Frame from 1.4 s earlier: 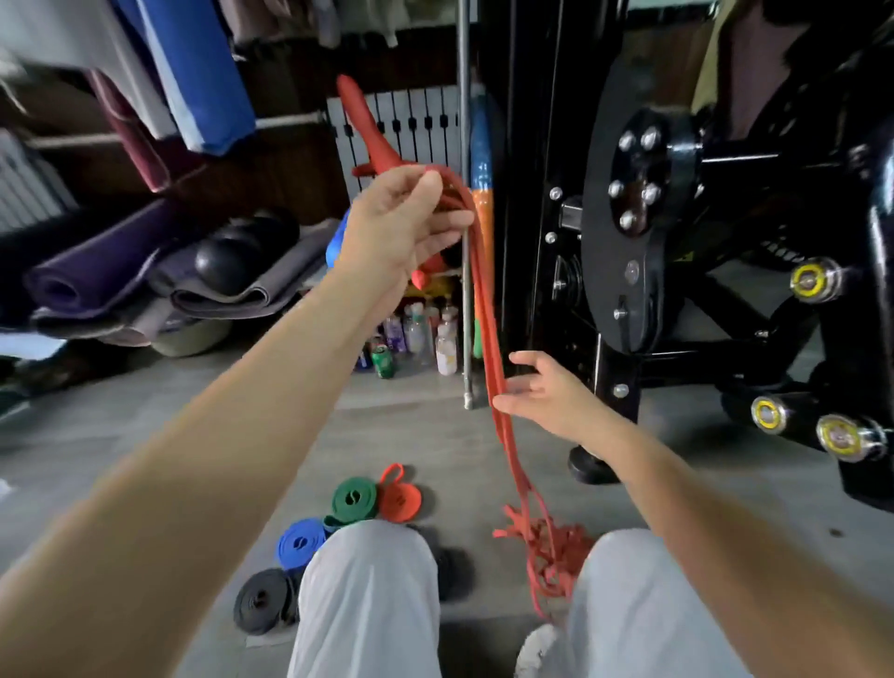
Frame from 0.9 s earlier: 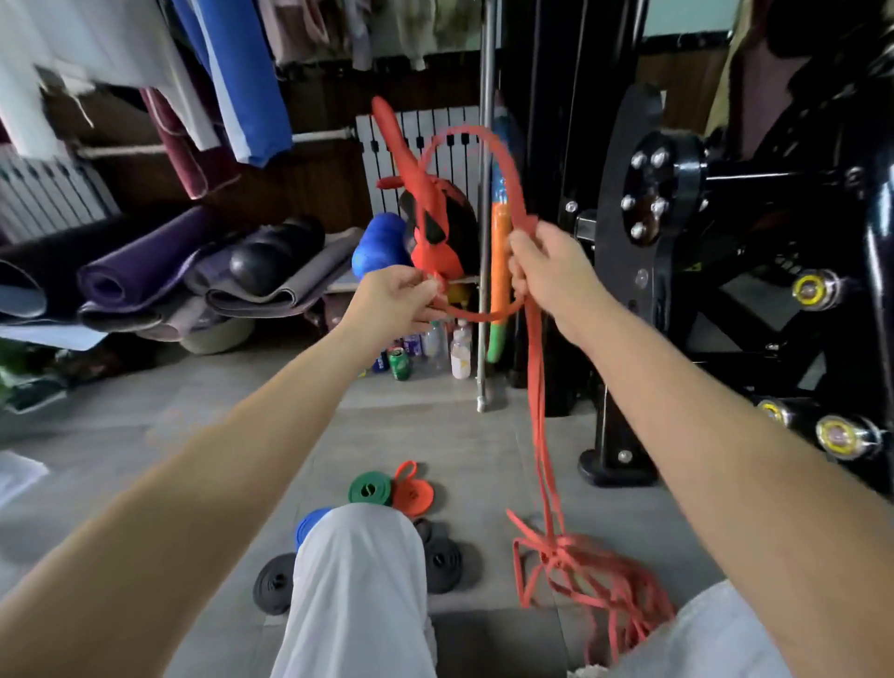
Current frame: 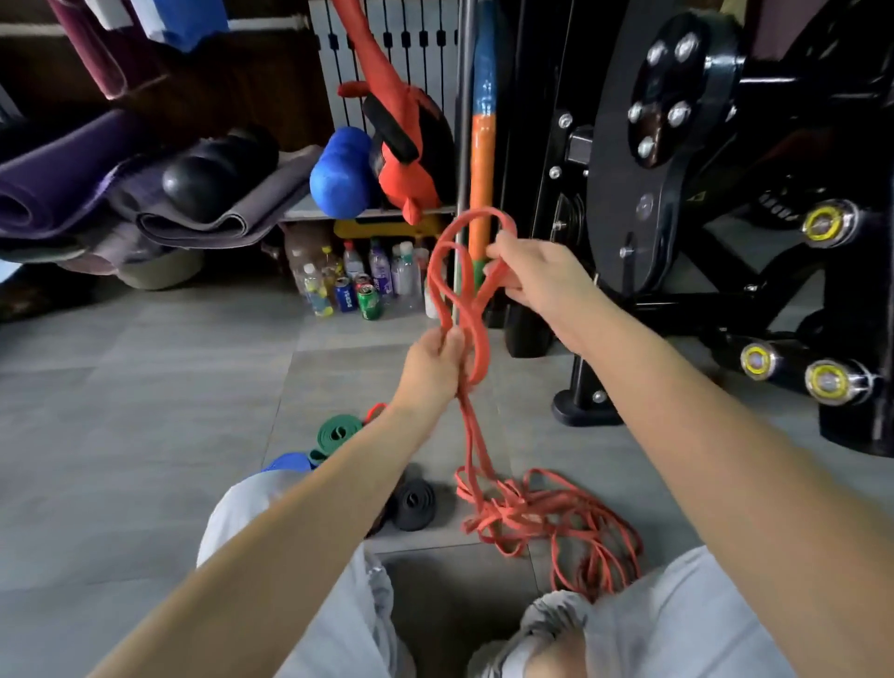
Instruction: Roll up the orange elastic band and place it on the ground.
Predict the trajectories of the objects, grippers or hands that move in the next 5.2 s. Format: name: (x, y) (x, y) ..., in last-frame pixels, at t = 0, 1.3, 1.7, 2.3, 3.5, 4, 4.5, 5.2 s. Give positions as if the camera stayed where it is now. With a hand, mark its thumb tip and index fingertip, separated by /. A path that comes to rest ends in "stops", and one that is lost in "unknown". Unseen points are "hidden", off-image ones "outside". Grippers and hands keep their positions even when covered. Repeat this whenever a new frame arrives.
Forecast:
orange elastic band: (465, 322) hidden (401, 386) (405, 395) (509, 370) (509, 424) (507, 400) (520, 413)
thin orange elastic band: hidden (496, 543) (488, 515) (510, 472) (496, 501) (486, 507) (480, 494) (480, 510)
right hand: (495, 238)/(482, 269) (514, 540)/(500, 502) (523, 485)/(526, 488) (614, 378)/(621, 388) (509, 242)/(510, 250) (511, 377)/(522, 408) (554, 379)/(549, 367) (607, 348)/(593, 333)

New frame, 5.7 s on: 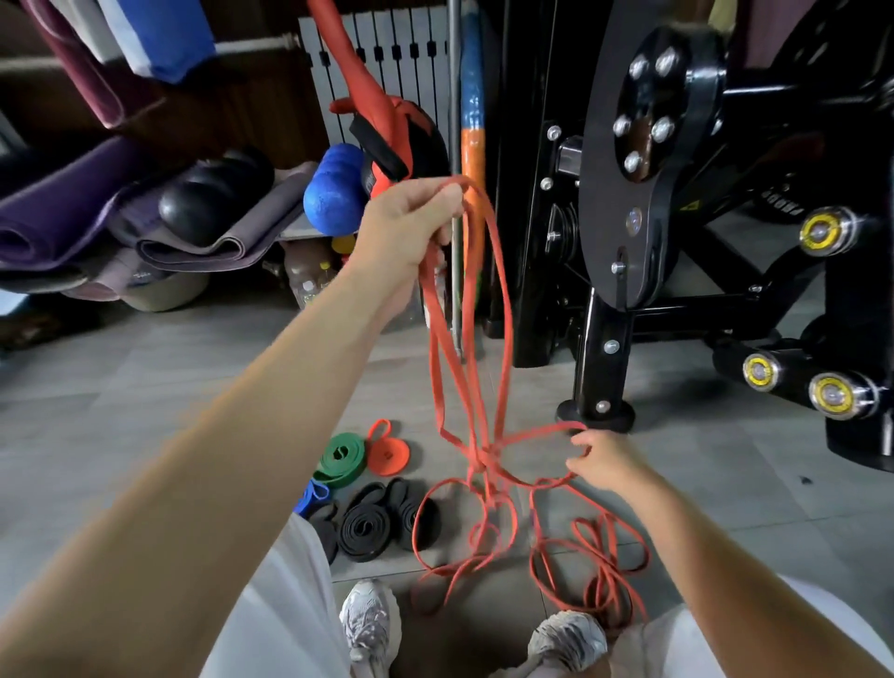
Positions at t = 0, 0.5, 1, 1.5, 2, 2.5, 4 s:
orange elastic band: (468, 328) (461, 319) (481, 359) (469, 458) (399, 481) (401, 492) (399, 473)
thin orange elastic band: (472, 524) (457, 532) (448, 549) stops
left hand: (456, 191)/(468, 199) (450, 337)/(440, 328) (412, 431)/(396, 438) (425, 474)/(393, 475) (409, 447)/(420, 447) (399, 413)/(407, 400) (369, 451)/(387, 434)
right hand: (568, 461)/(573, 440) (479, 298)/(472, 309) (517, 381)/(522, 399) (472, 408)/(489, 439) (421, 468)/(420, 417) (382, 460)/(377, 456) (399, 475)/(390, 449)

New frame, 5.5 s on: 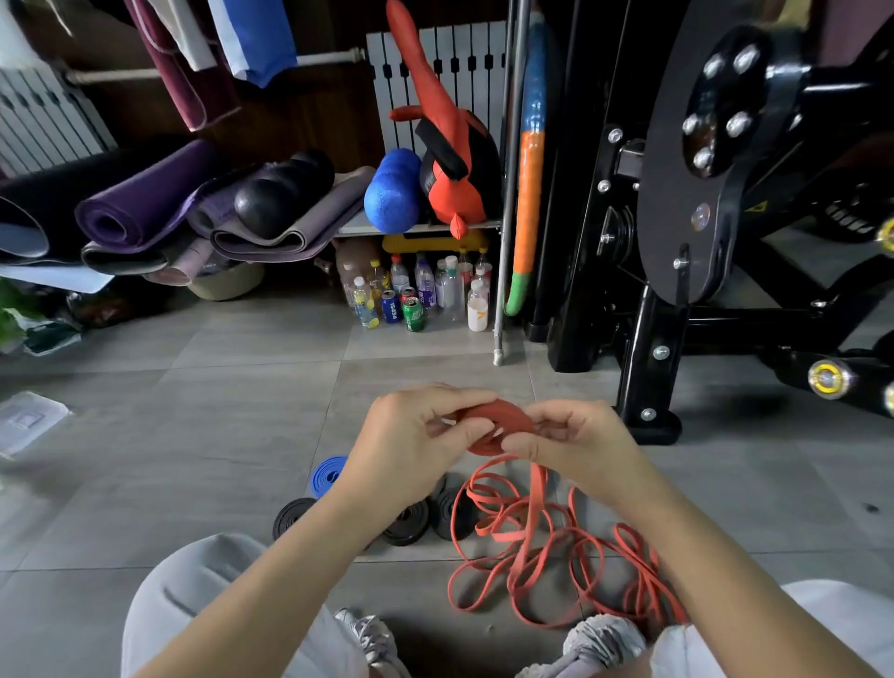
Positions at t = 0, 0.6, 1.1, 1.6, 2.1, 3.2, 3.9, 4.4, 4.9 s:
orange elastic band: (499, 426) (493, 438) (486, 409) (502, 436) (494, 451) (478, 392) (487, 416) (492, 409) (494, 427)
left hand: (482, 418)/(503, 391) (478, 440)/(517, 402) (481, 420)/(478, 376) (486, 441)/(500, 413) (489, 451)/(503, 405) (469, 386)/(493, 343) (486, 414)/(525, 370) (475, 408)/(477, 359) (489, 399)/(514, 372)
right hand: (503, 449)/(499, 433) (480, 445)/(484, 432) (492, 425)/(491, 408) (502, 432)/(501, 419) (489, 452)/(501, 442) (498, 410)/(493, 396) (488, 414)/(488, 401) (512, 426)/(503, 411) (505, 423)/(501, 411)

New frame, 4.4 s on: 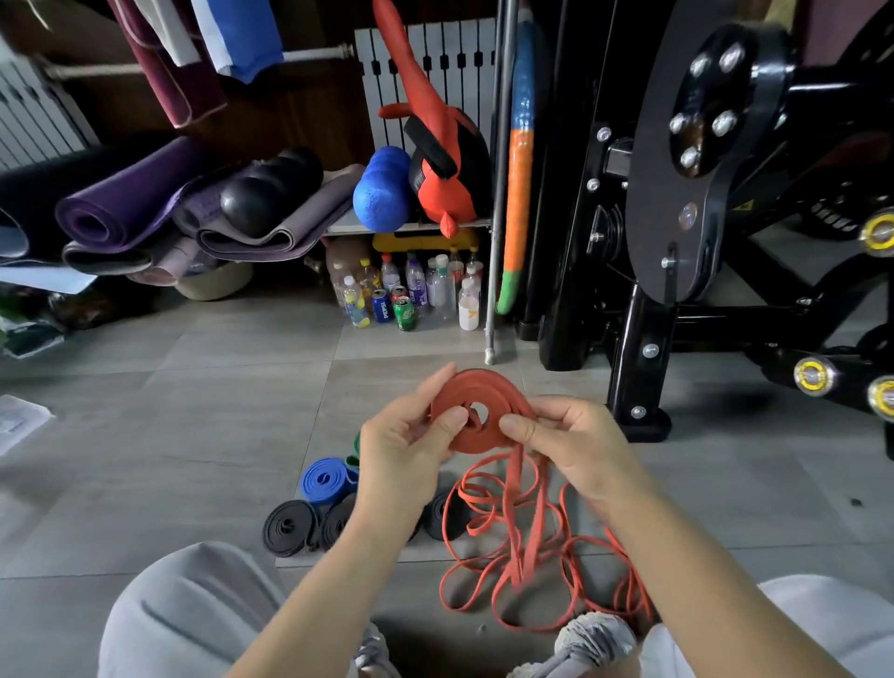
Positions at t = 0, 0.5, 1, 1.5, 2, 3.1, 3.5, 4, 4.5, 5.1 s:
orange elastic band: (479, 411) (481, 430) (476, 437) (471, 410) (473, 415) (493, 417) (473, 380) (460, 366) (471, 310) (478, 351)
left hand: (463, 411)/(463, 361) (477, 401)/(501, 375) (458, 424)/(465, 396) (464, 400)/(472, 388) (461, 399)/(465, 388) (494, 414)/(500, 377) (477, 361)/(490, 346) (470, 363)/(472, 348) (457, 299)/(460, 283) (483, 336)/(501, 316)
right hand: (500, 429)/(490, 413) (492, 426)/(489, 414) (497, 446)/(501, 436) (502, 438)/(499, 424) (496, 432)/(491, 415) (501, 430)/(503, 406) (498, 411)/(500, 389) (478, 371)/(478, 355) (497, 337)/(494, 317) (502, 369)/(500, 348)

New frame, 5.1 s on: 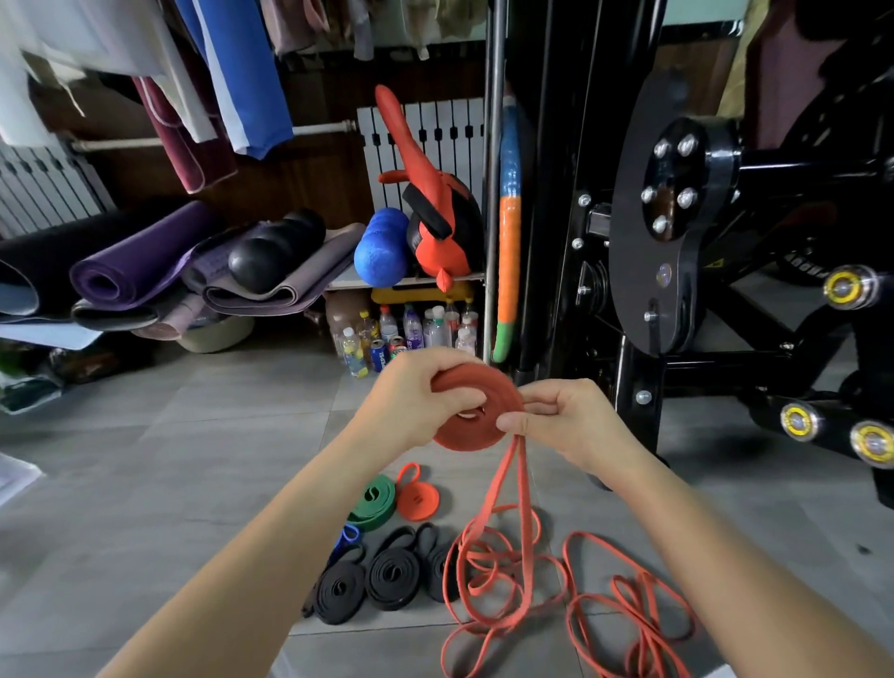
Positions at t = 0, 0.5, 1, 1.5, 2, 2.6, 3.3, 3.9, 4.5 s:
orange elastic band: (474, 407) (476, 422) (489, 412) (482, 402) (478, 428) (484, 452) (477, 413) (482, 461) (426, 389)
left hand: (479, 393)/(494, 375) (480, 405)/(478, 351) (486, 402)/(504, 355) (475, 389)/(467, 354) (482, 391)/(483, 372) (494, 438)/(487, 423) (455, 397)/(464, 384) (508, 452)/(510, 408) (418, 368)/(421, 361)
right hand: (497, 424)/(494, 404) (498, 429)/(491, 406) (519, 424)/(517, 408) (514, 399)/(518, 385) (502, 432)/(494, 415) (497, 450)/(497, 443) (515, 420)/(519, 399) (495, 452)/(488, 430) (546, 500)/(552, 504)

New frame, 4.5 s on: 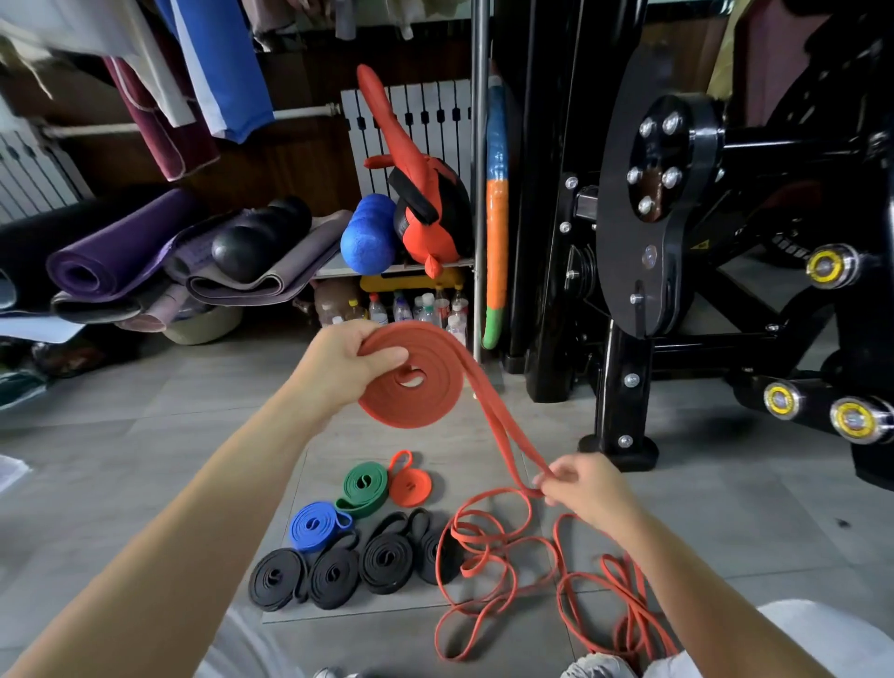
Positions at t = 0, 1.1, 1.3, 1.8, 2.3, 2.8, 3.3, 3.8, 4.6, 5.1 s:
orange elastic band: (412, 375) (415, 413) (438, 418) (443, 429) (442, 438) (426, 427) (400, 384) (388, 363) (410, 397) (404, 392)
left hand: (402, 353)/(405, 346) (410, 390)/(412, 381) (434, 393)/(431, 388) (448, 409)/(445, 405) (449, 416)/(451, 408) (433, 407)/(431, 395) (389, 375)/(387, 363) (371, 352)/(382, 347) (414, 391)/(410, 355) (403, 378)/(385, 354)
right hand: (534, 483)/(539, 486) (516, 441)/(522, 464) (496, 430)/(530, 446) (455, 416)/(455, 386) (470, 438)/(463, 419) (445, 424)/(440, 407) (425, 387)/(424, 372) (409, 358)/(411, 349) (429, 388)/(417, 370) (446, 377)/(435, 363)

